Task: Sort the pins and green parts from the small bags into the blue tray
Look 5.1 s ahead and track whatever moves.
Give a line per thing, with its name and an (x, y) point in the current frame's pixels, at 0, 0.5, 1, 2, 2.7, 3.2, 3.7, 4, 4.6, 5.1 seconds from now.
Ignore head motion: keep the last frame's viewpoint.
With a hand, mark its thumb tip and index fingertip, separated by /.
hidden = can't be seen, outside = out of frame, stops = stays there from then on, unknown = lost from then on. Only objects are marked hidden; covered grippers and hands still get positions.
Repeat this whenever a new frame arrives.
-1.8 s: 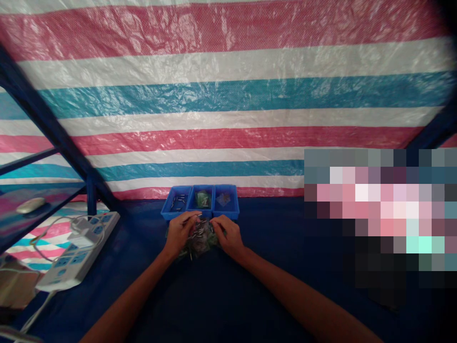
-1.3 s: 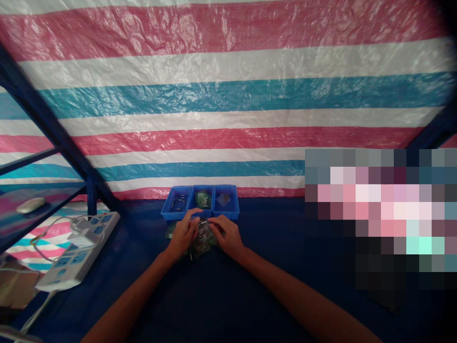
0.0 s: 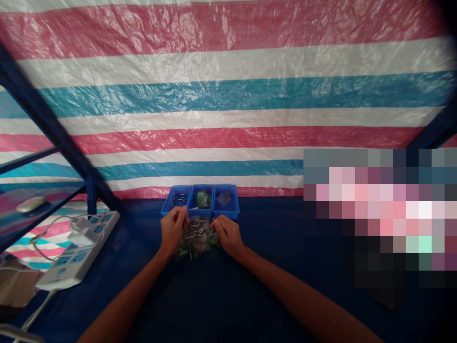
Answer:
left hand: (186, 210)/(187, 217) (179, 204)/(183, 209) (201, 223)/(203, 224) (199, 221)/(201, 221) (199, 220)/(203, 216) (201, 222)/(202, 222) (199, 221)/(201, 224) (202, 223)/(202, 223) (197, 220)/(201, 218) (199, 220)/(204, 215)
right hand: (216, 222)/(212, 231) (213, 224)/(210, 231) (206, 229)/(200, 222) (207, 226)/(207, 226) (212, 221)/(211, 224) (212, 222)/(210, 224) (211, 224)/(209, 224) (212, 223)/(209, 224) stops

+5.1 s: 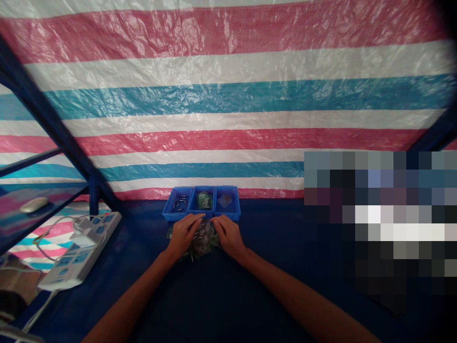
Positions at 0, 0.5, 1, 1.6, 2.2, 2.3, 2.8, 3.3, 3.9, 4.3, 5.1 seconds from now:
left hand: (200, 222)/(205, 217) (202, 224)/(202, 220) (202, 223)/(202, 221) (202, 224)/(202, 227) (202, 225)/(201, 230) (202, 225)/(201, 230) (204, 226)/(204, 226) (203, 226)/(203, 229) (201, 226)/(202, 224) (200, 224)/(201, 223) (202, 226)/(206, 221)

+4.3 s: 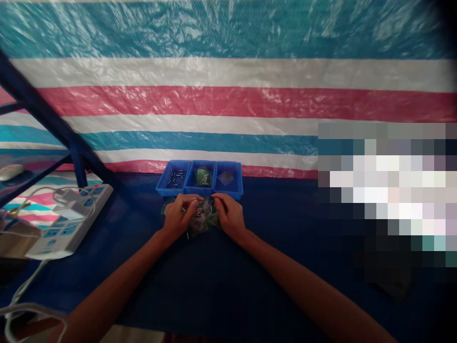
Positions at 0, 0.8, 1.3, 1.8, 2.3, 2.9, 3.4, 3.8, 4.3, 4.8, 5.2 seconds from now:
small silver metal pin: hidden hidden (208, 200) (203, 193) (202, 199) hidden hidden hidden hidden hidden hidden
left hand: (195, 203)/(197, 202) (198, 204)/(202, 200) (199, 205)/(204, 201) (198, 193)/(206, 188) (196, 201)/(201, 196) (199, 205)/(202, 200) (200, 203)/(201, 200) (203, 208)/(205, 205) (199, 204)/(203, 198) (199, 204)/(203, 197) (194, 200)/(198, 193)
right hand: (219, 202)/(212, 199) (219, 201)/(213, 199) (216, 202)/(210, 202) (221, 199)/(213, 199) (218, 200)/(210, 200) (210, 207)/(206, 206) (216, 204)/(210, 204) stops

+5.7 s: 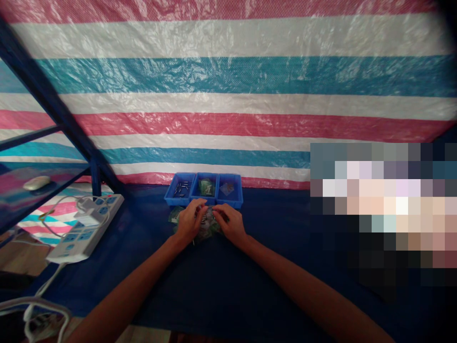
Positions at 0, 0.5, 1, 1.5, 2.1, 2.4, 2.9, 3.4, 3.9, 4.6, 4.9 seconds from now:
left hand: (205, 208)/(206, 202) (205, 210)/(206, 203) (209, 208)/(211, 209) (206, 208)/(209, 203) (205, 208)/(212, 202) (204, 207)/(208, 201) (187, 189)/(184, 178) (195, 201)/(200, 197) (196, 202)/(201, 199) (200, 204)/(203, 201) (206, 209)/(206, 207)
right hand: (215, 213)/(213, 212) (216, 213)/(213, 213) (218, 210)/(213, 211) (220, 209)/(213, 207) (221, 208)/(214, 207) (221, 208)/(214, 206) (221, 209)/(214, 207) (205, 223)/(201, 215) (206, 220)/(205, 218) (214, 210)/(213, 212) (215, 208)/(214, 210)

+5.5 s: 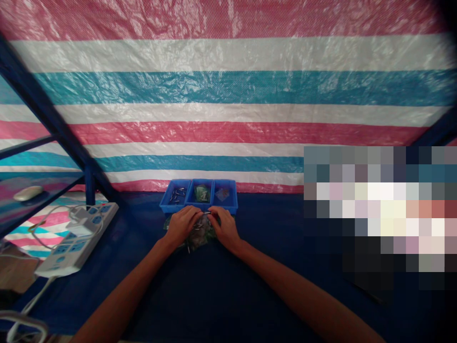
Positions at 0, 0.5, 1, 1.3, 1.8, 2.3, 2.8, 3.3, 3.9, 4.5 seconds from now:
left hand: (201, 215)/(202, 215) (195, 209)/(194, 210) (196, 210)/(194, 212) (198, 213)/(202, 206) (201, 215)/(202, 214) (200, 216)/(200, 218) (200, 216)/(200, 217) (196, 215)/(200, 212) (191, 212)/(193, 211) (196, 212)/(199, 208)

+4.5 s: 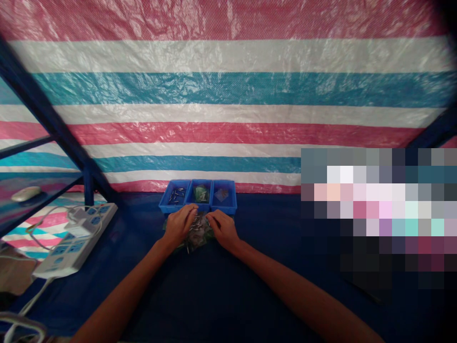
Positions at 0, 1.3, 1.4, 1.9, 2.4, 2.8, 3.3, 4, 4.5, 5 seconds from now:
left hand: (195, 213)/(198, 208) (195, 212)/(200, 203) (196, 212)/(200, 203) (197, 214)/(202, 208) (200, 216)/(202, 214) (200, 217)/(202, 218) (200, 217)/(201, 214) (198, 216)/(199, 215) (197, 215)/(199, 211) (195, 213)/(197, 209)
right hand: (210, 218)/(205, 221) (213, 216)/(207, 213) (211, 218)/(207, 214) (210, 219)/(207, 221) (213, 217)/(209, 219) (210, 218)/(209, 217) (211, 218)/(208, 220) (211, 218)/(207, 220) (210, 218)/(205, 212) (213, 217)/(208, 210)

